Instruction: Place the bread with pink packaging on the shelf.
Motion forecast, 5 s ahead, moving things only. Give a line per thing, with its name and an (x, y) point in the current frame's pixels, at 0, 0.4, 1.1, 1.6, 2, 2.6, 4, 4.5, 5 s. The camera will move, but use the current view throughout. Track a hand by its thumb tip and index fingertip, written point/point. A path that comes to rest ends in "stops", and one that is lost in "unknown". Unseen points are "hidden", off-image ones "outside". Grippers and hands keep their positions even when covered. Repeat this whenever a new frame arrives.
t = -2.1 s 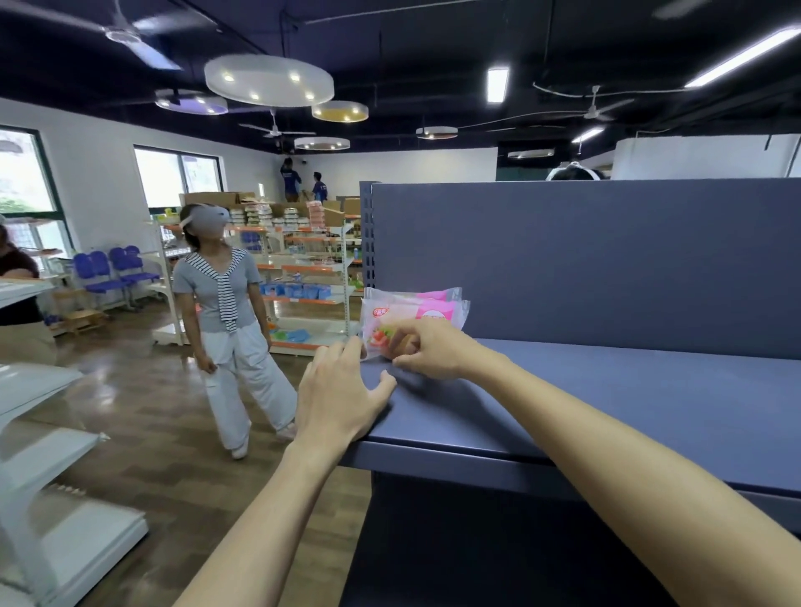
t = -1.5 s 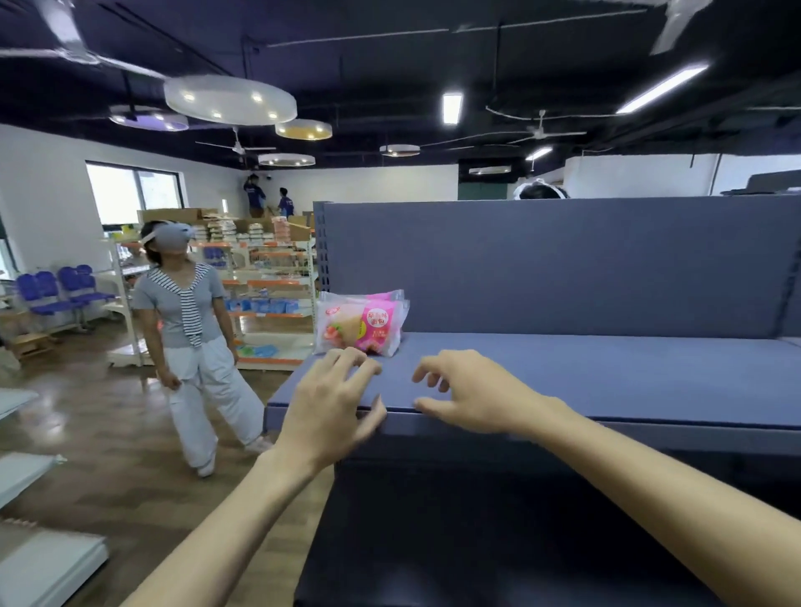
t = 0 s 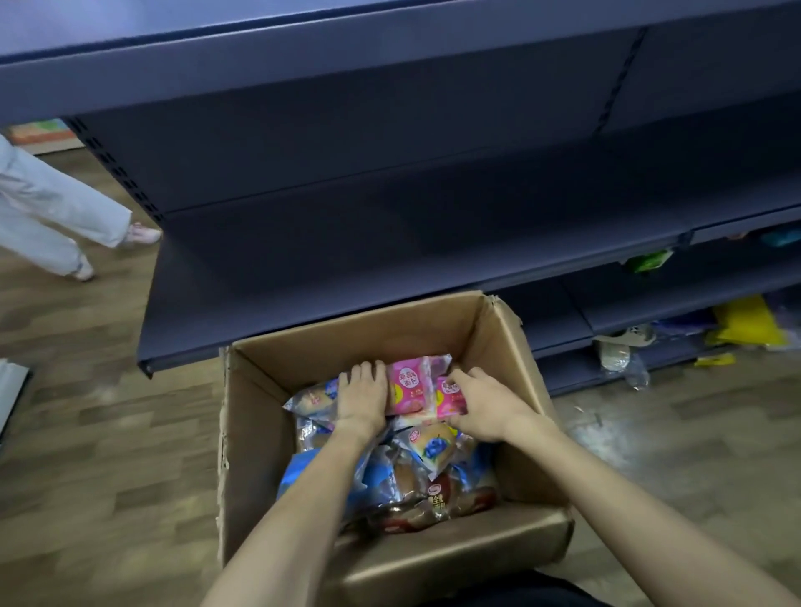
pink packaged bread: (393, 387) (390, 386) (342, 344) (253, 226) (145, 78) outside outside outside outside
left hand: (376, 412)/(377, 362) (369, 407)/(375, 369) (290, 390)/(302, 335) (113, 300)/(82, 191) outside outside outside outside outside
right hand: (444, 417)/(447, 377) (444, 420)/(445, 380) (367, 406)/(361, 312) (281, 267)/(220, 160) (141, 80)/outside outside outside outside outside

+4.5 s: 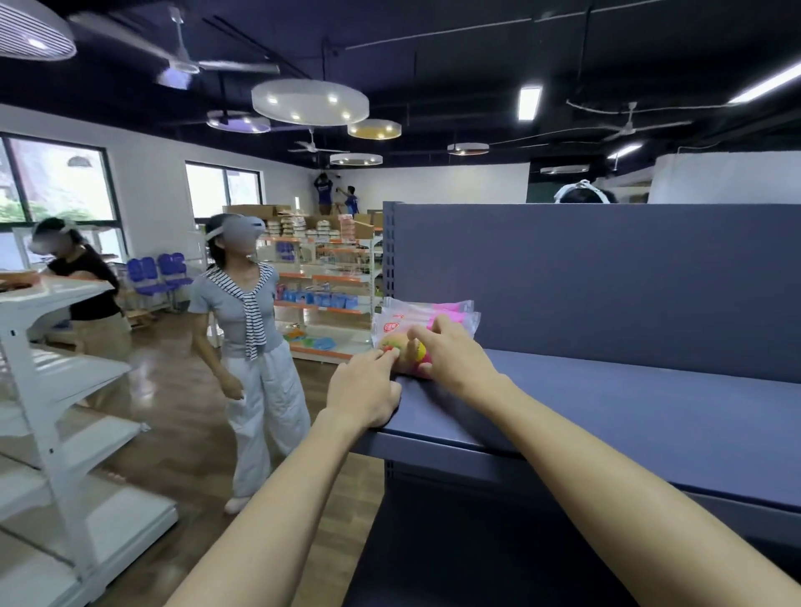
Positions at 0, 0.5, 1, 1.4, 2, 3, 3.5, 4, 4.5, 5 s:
left hand: (394, 378)/(395, 347) (398, 389)/(409, 348) (461, 564)/(479, 503) outside outside outside outside outside outside outside
right hand: (422, 363)/(416, 339) (453, 388)/(447, 350) (550, 602)/(533, 528) outside outside outside outside outside outside outside

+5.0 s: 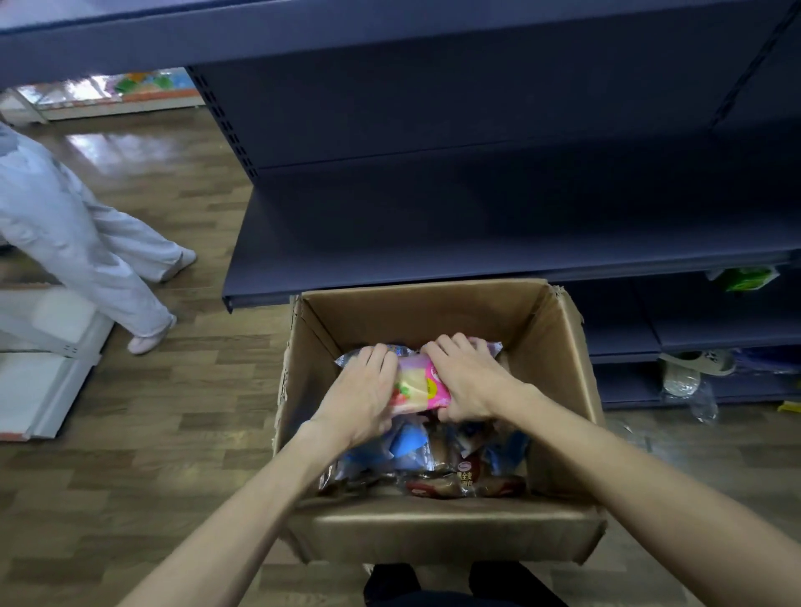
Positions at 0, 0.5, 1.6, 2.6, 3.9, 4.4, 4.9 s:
pink packaged bread: (416, 383) (413, 251) outside outside outside outside outside
left hand: (384, 424)/(384, 377) (355, 285)/(353, 237) outside outside outside outside outside
right hand: (438, 416)/(426, 352) (460, 290)/(445, 212) outside outside outside outside outside

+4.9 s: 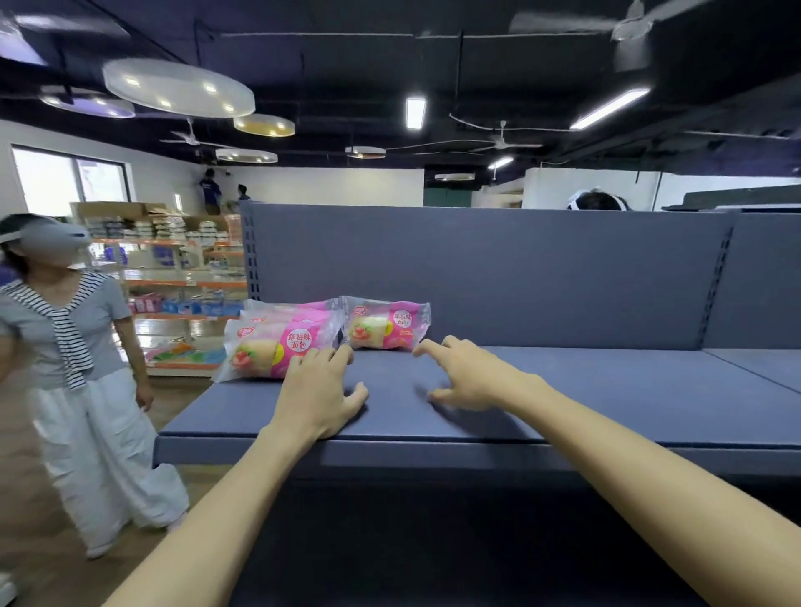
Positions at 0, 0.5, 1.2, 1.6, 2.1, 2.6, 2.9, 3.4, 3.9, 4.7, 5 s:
left hand: (363, 384)/(346, 369) (377, 468)/(367, 428) outside outside outside outside outside outside outside outside outside
right hand: (427, 390)/(414, 351) (455, 444)/(439, 393) outside outside outside outside outside outside outside outside outside

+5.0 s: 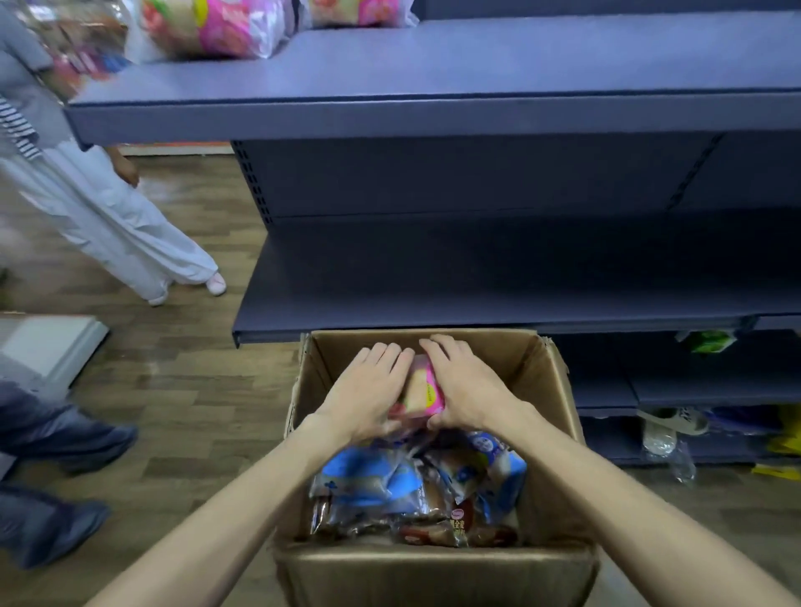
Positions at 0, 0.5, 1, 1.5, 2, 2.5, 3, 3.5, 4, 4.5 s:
pink packaged bread: (418, 388) (409, 283) (414, 64) outside outside outside stops
left hand: (411, 422)/(401, 357) (389, 322)/(391, 239) (337, 148)/(291, 31) (325, 45)/outside (322, 37)/outside (323, 41)/(297, 3) (318, 36)/(292, 6) (317, 39)/(290, 10) (317, 32)/(292, 7) (317, 39)/(289, 13)
right hand: (423, 425)/(425, 336) (418, 311)/(420, 250) (464, 94)/(473, 5) (420, 7)/outside outside (329, 19)/outside outside (342, 13)/outside (359, 31)/outside (380, 43)/outside

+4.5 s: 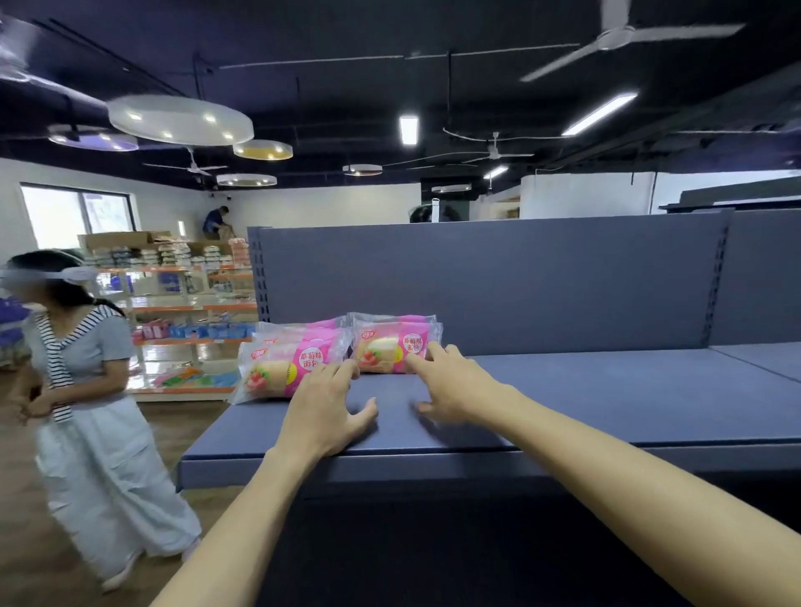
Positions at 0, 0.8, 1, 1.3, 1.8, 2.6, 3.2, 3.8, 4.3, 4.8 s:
pink packaged bread: outside outside outside outside outside outside outside outside outside (432, 565)
left hand: (374, 402)/(357, 387) (413, 544)/(405, 512) (427, 598)/(422, 562) outside outside outside outside outside outside (369, 581)/(377, 513)
right hand: (417, 400)/(408, 358) (457, 507)/(445, 450) (466, 584)/(453, 518) outside outside outside outside outside outside/(470, 589) (474, 577)/(462, 496)

